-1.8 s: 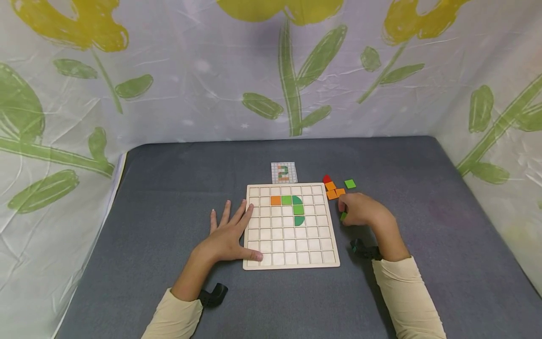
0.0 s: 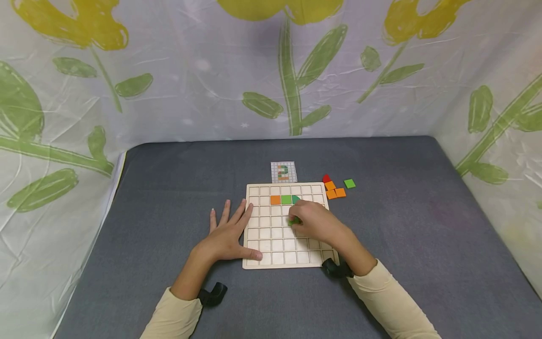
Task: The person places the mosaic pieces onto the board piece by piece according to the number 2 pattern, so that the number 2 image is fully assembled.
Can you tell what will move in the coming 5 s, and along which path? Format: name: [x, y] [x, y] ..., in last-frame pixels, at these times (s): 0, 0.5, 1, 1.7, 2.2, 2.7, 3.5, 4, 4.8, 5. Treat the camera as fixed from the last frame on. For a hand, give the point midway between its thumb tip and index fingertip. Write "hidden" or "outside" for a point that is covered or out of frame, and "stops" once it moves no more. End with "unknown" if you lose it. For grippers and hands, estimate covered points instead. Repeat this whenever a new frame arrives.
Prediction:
red quarter-circle tile: [326, 178] [326, 178] [326, 178] [326, 178] [332, 186] [338, 194] [337, 191] [326, 195] [288, 218] [283, 221]
orange square tile: [331, 194] [331, 194] [331, 194] [331, 194] [331, 194] [337, 212] stops
right hand: [289, 224] [284, 224] [287, 232] [285, 230] [320, 185] [331, 196] [331, 191] [315, 197] [284, 220] [280, 223]

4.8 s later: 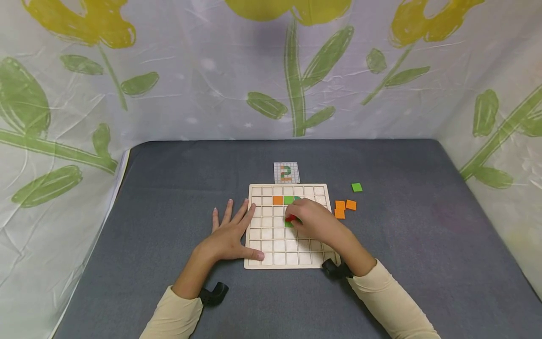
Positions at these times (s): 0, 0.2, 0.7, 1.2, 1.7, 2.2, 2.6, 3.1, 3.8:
red quarter-circle tile: [290, 218] [286, 221] [280, 223] stops
light green square tile: [357, 187] [357, 187] [357, 187] [357, 187] [357, 187] [357, 187] [358, 190] [358, 193] [353, 198]
right hand: [286, 220] [282, 223] [275, 225] [275, 223] [272, 228] [278, 227] [334, 187] [352, 194] [344, 199]

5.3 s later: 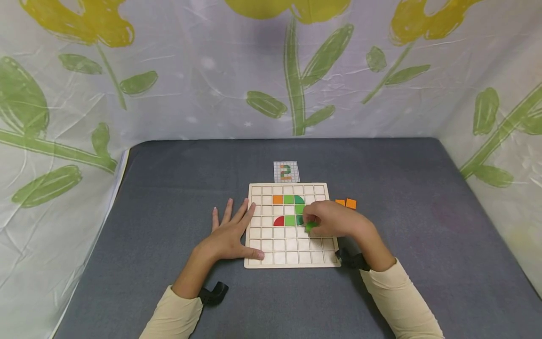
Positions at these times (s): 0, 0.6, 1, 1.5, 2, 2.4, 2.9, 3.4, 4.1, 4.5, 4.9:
light green square tile: [311, 227] [290, 231] [280, 233] stops
orange square tile: [340, 202] [340, 202] [340, 202] [340, 202] [340, 202] [335, 209] [337, 212] [330, 223] [303, 234] [291, 238] [281, 242]
orange square tile: [340, 213] [340, 213] [340, 213] [340, 213] [340, 213] [344, 223] stops
right hand: [307, 229] [285, 233] [275, 235] [274, 239] [331, 203] [331, 209] [335, 216] [329, 226] [302, 236] [290, 241] [280, 244]

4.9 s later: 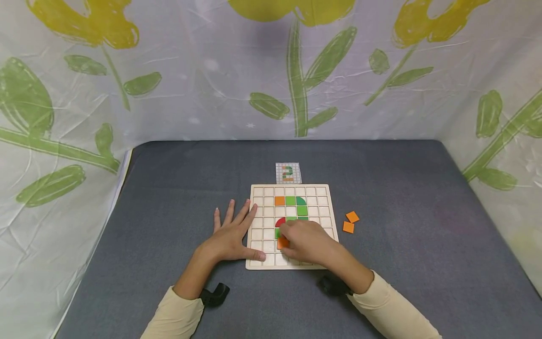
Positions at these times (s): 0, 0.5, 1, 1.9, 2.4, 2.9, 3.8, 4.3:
orange square tile: [352, 217] [352, 217] [352, 217] [352, 217] hidden hidden [340, 214] [336, 215]
right hand: [282, 246] [279, 248] [276, 250] [274, 267] [337, 216] [344, 214] [337, 214] [333, 219]

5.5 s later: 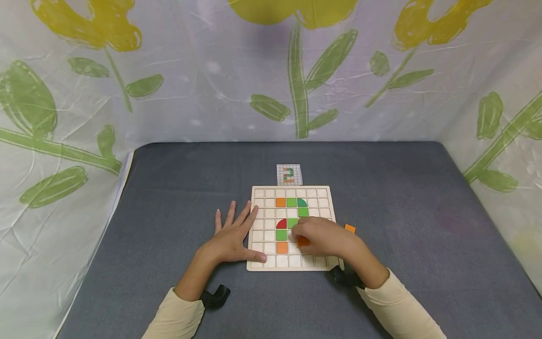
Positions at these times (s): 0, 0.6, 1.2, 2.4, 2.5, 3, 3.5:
orange square tile: [302, 242] [292, 247] stops
orange square tile: [350, 229] [350, 229] hidden hidden hidden hidden [302, 248]
right hand: [298, 245] [288, 249] [339, 226] [335, 235] [332, 237] [315, 246] [302, 247]

